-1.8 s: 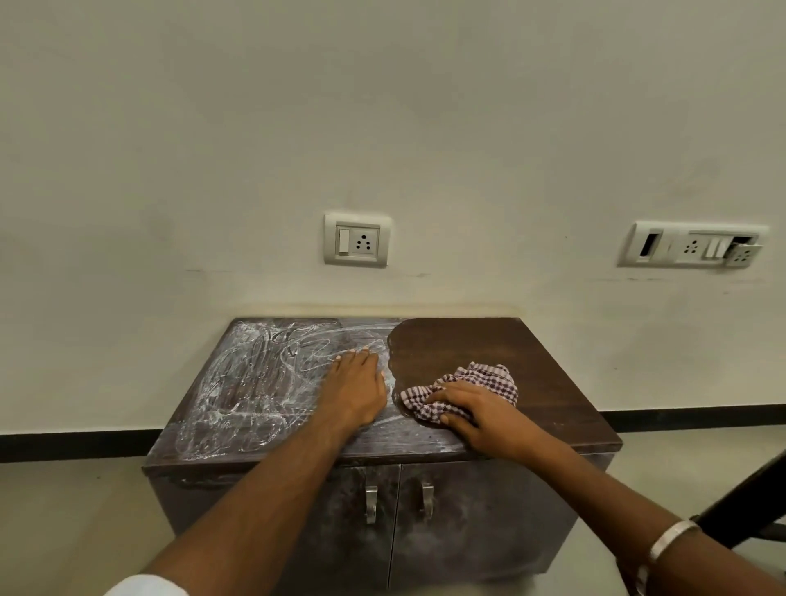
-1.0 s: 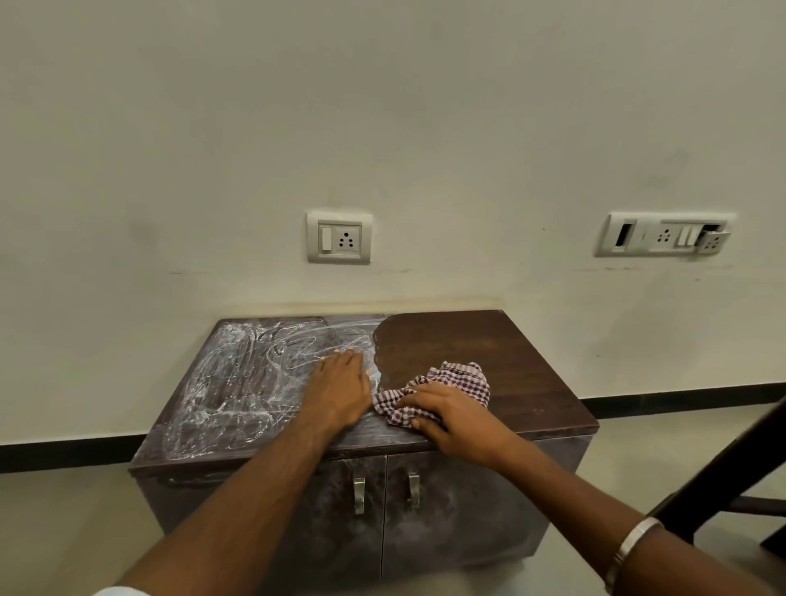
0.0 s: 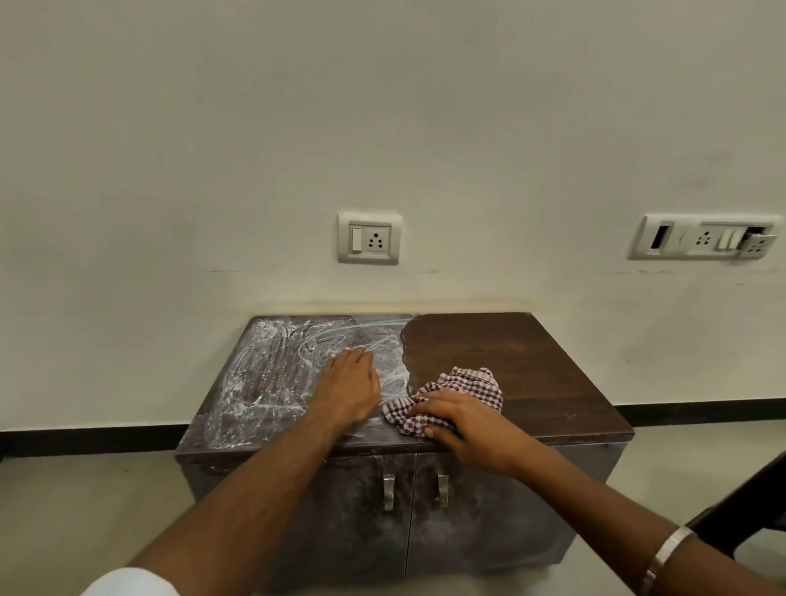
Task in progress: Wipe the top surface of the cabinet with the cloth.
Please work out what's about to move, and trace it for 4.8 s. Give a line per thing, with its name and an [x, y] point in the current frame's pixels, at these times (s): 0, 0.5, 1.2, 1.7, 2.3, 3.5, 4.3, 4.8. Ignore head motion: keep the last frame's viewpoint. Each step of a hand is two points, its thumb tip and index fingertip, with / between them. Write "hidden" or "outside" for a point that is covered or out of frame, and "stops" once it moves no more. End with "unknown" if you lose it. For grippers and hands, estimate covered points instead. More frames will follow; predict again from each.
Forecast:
maroon and white checkered cloth: [446, 393] [435, 394] [426, 395] [418, 392] [415, 376] [404, 372] [404, 347] [404, 340]
left hand: [378, 368]/[370, 347] [365, 386]/[360, 365] [346, 392]/[336, 365] [340, 389]/[331, 364] [335, 381]/[328, 358] [341, 367]/[334, 347] [346, 356]/[336, 338] [345, 349]/[336, 332]
right hand: [424, 423]/[409, 402] [412, 425]/[397, 404] [409, 430]/[391, 410] [400, 427]/[383, 408] [395, 400]/[381, 383] [390, 402]/[376, 384] [383, 370]/[373, 353] [385, 360]/[376, 345]

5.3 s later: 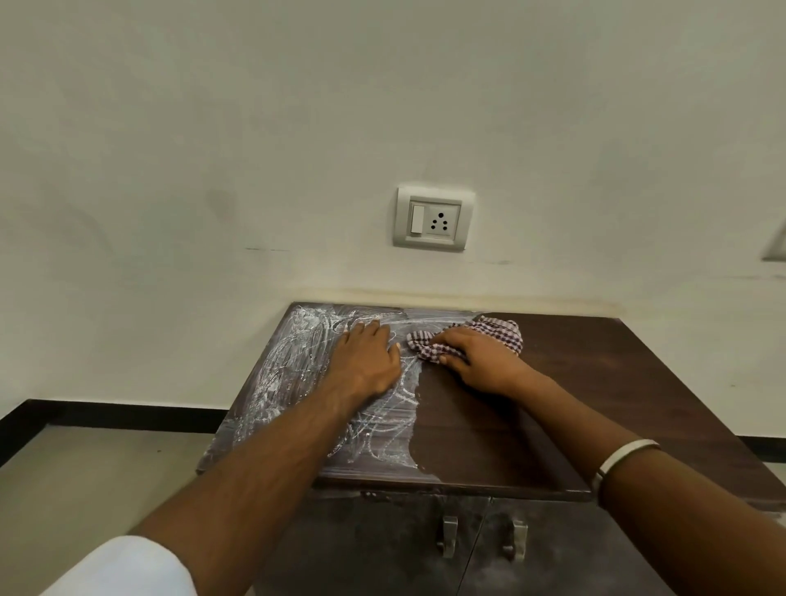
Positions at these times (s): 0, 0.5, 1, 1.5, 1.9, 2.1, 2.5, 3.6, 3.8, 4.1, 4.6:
maroon and white checkered cloth: [467, 337] [471, 329] [473, 324] [475, 320] [487, 319] [482, 313] [492, 312] [445, 310] [424, 316] [432, 315] [426, 323]
left hand: [398, 344]/[387, 322] [400, 340]/[388, 319] [400, 338]/[389, 318] [401, 336]/[390, 316] [402, 331]/[390, 310] [404, 328]/[394, 309] [403, 326]/[393, 307] [383, 327]/[373, 308] [376, 327]/[367, 307] [367, 330]/[357, 310] [351, 336]/[344, 318]
right hand: [442, 355]/[432, 336] [446, 344]/[438, 325] [447, 337]/[440, 319] [447, 333]/[443, 315] [461, 332]/[458, 314] [452, 325]/[450, 308] [461, 322]/[459, 306] [411, 320]/[411, 301] [397, 330]/[394, 311] [398, 327]/[397, 307] [395, 335]/[393, 315]

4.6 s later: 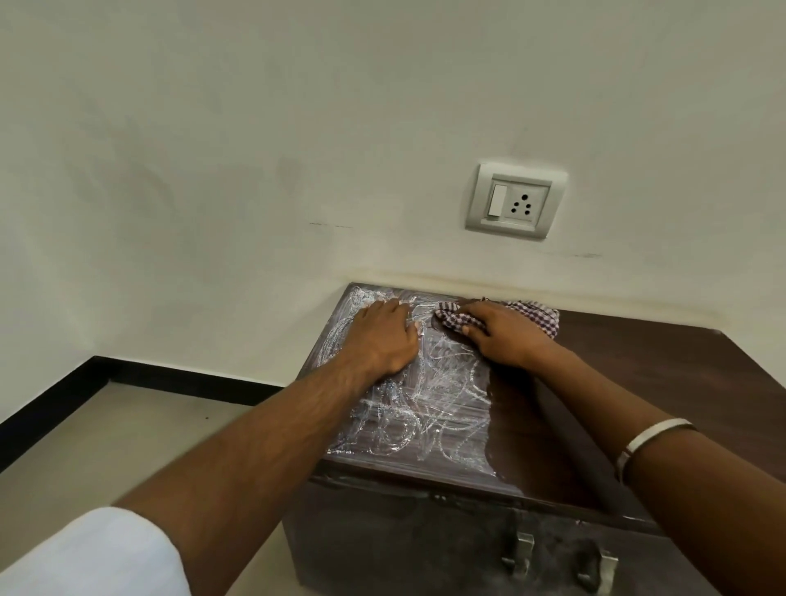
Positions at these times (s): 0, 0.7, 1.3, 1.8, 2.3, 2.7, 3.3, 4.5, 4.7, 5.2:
maroon and white checkered cloth: [497, 316] [480, 336] [489, 353] [492, 371] [502, 387] [493, 396] [510, 412] [464, 403] [452, 413] [435, 408]
left hand: [415, 322]/[407, 303] [410, 333]/[401, 311] [405, 339]/[396, 314] [399, 354]/[391, 328] [393, 355]/[385, 326] [402, 365]/[393, 337] [398, 370]/[389, 338] [370, 388]/[368, 359] [362, 385]/[359, 354] [347, 379]/[345, 346]
right hand: [462, 326]/[459, 304] [447, 356]/[440, 334] [456, 381]/[444, 357] [458, 403]/[443, 375] [467, 422]/[450, 392] [456, 430]/[441, 398] [478, 455]/[453, 418] [426, 442]/[408, 407] [421, 462]/[397, 427] [407, 454]/[386, 421]

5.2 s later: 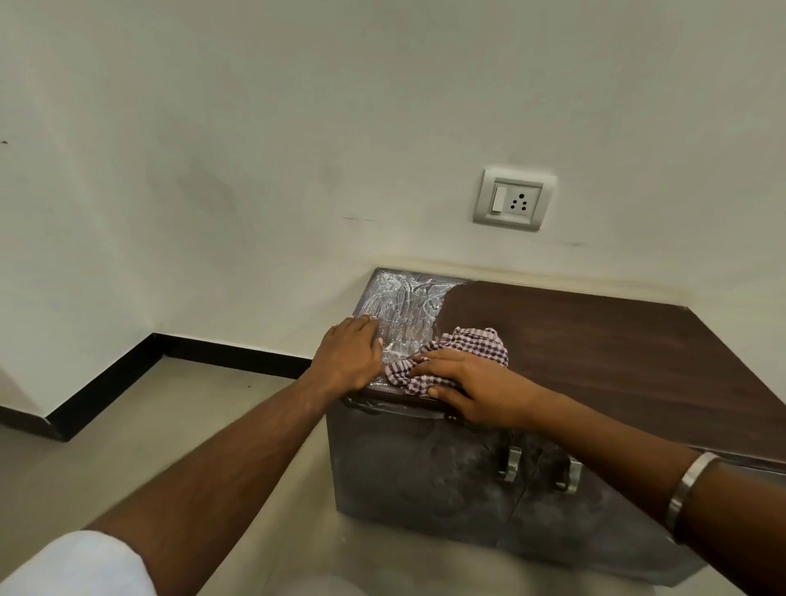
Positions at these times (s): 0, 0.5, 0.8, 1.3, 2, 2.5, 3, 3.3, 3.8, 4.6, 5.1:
maroon and white checkered cloth: [448, 354] [450, 348] [440, 336] [441, 325] [467, 311] [466, 304] [467, 297] [471, 298] [467, 292] [467, 280] [460, 281]
left hand: [380, 337]/[377, 315] [379, 333]/[376, 313] [378, 333]/[375, 312] [379, 326]/[376, 306] [386, 316]/[383, 298] [392, 310]/[387, 294] [395, 307]/[392, 289] [400, 303]/[397, 288] [399, 298]/[395, 288] [399, 294]/[395, 279] [394, 292]/[389, 284]
right hand: [428, 385]/[411, 365] [429, 377]/[414, 357] [413, 362]/[402, 342] [417, 348]/[406, 329] [440, 328]/[432, 313] [438, 318]/[433, 302] [440, 310]/[435, 294] [448, 313]/[441, 298] [445, 304]/[439, 291] [437, 286]/[438, 275] [427, 287]/[430, 275]

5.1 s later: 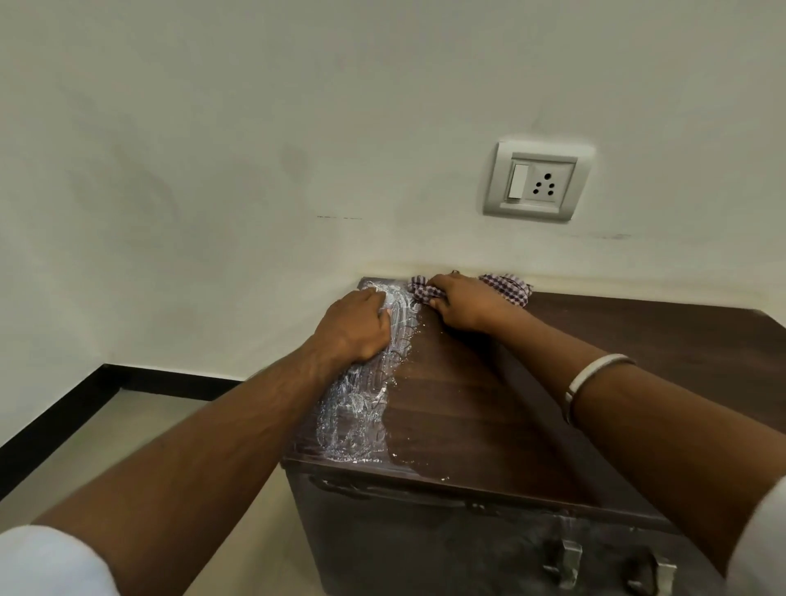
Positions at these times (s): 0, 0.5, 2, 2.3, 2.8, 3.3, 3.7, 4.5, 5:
maroon and white checkered cloth: [470, 289] [439, 288] [432, 323] [427, 321] [419, 343] [420, 361] [409, 365] [414, 382] [394, 388]
left hand: [386, 309]/[380, 297] [382, 310]/[380, 297] [357, 334]/[354, 311] [349, 338]/[351, 317] [341, 349]/[343, 320] [335, 362]/[341, 333] [327, 361]/[332, 333] [306, 383]/[311, 358] [305, 385]/[325, 369]
right hand: [429, 299]/[432, 283] [400, 301]/[400, 285] [401, 347]/[393, 327] [391, 343]/[386, 323] [383, 372]/[374, 344] [384, 397]/[371, 368] [369, 399]/[357, 368] [371, 418]/[356, 383] [353, 428]/[337, 392]

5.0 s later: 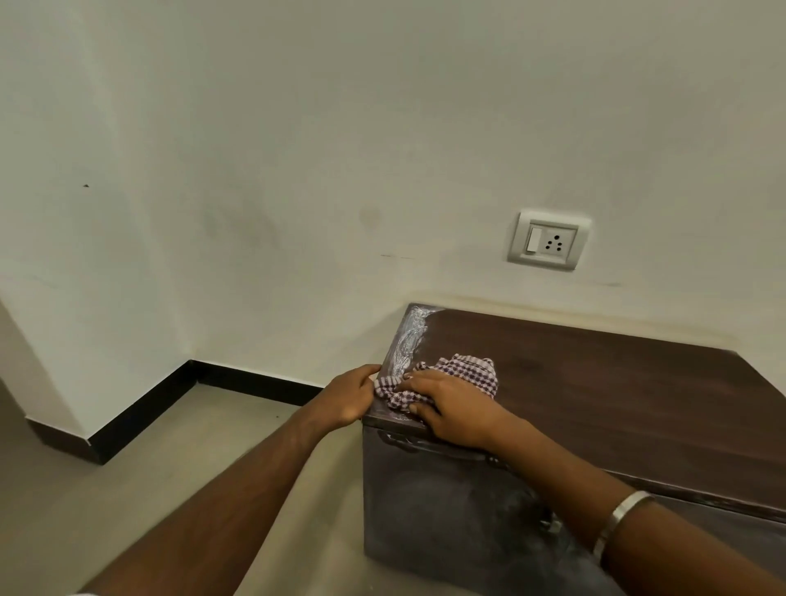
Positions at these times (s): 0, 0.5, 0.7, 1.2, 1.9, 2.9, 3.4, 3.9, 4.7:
maroon and white checkered cloth: [438, 377] [428, 381] [436, 380] [433, 367] [428, 358] [432, 342] [432, 333] [439, 324] [441, 311]
left hand: [375, 373]/[386, 365] [366, 363]/[376, 356] [364, 365]/[372, 355] [360, 370]/[366, 358] [369, 361]/[373, 355] [375, 353]/[380, 353] [377, 346]/[380, 342] [382, 336]/[385, 331] [386, 331]/[390, 325]
right hand: [410, 401]/[398, 377] [395, 406]/[381, 383] [409, 405]/[394, 381] [400, 386]/[390, 365] [401, 379]/[390, 359] [406, 358]/[398, 342] [407, 347]/[401, 332] [412, 337]/[408, 322] [410, 317]/[411, 305]

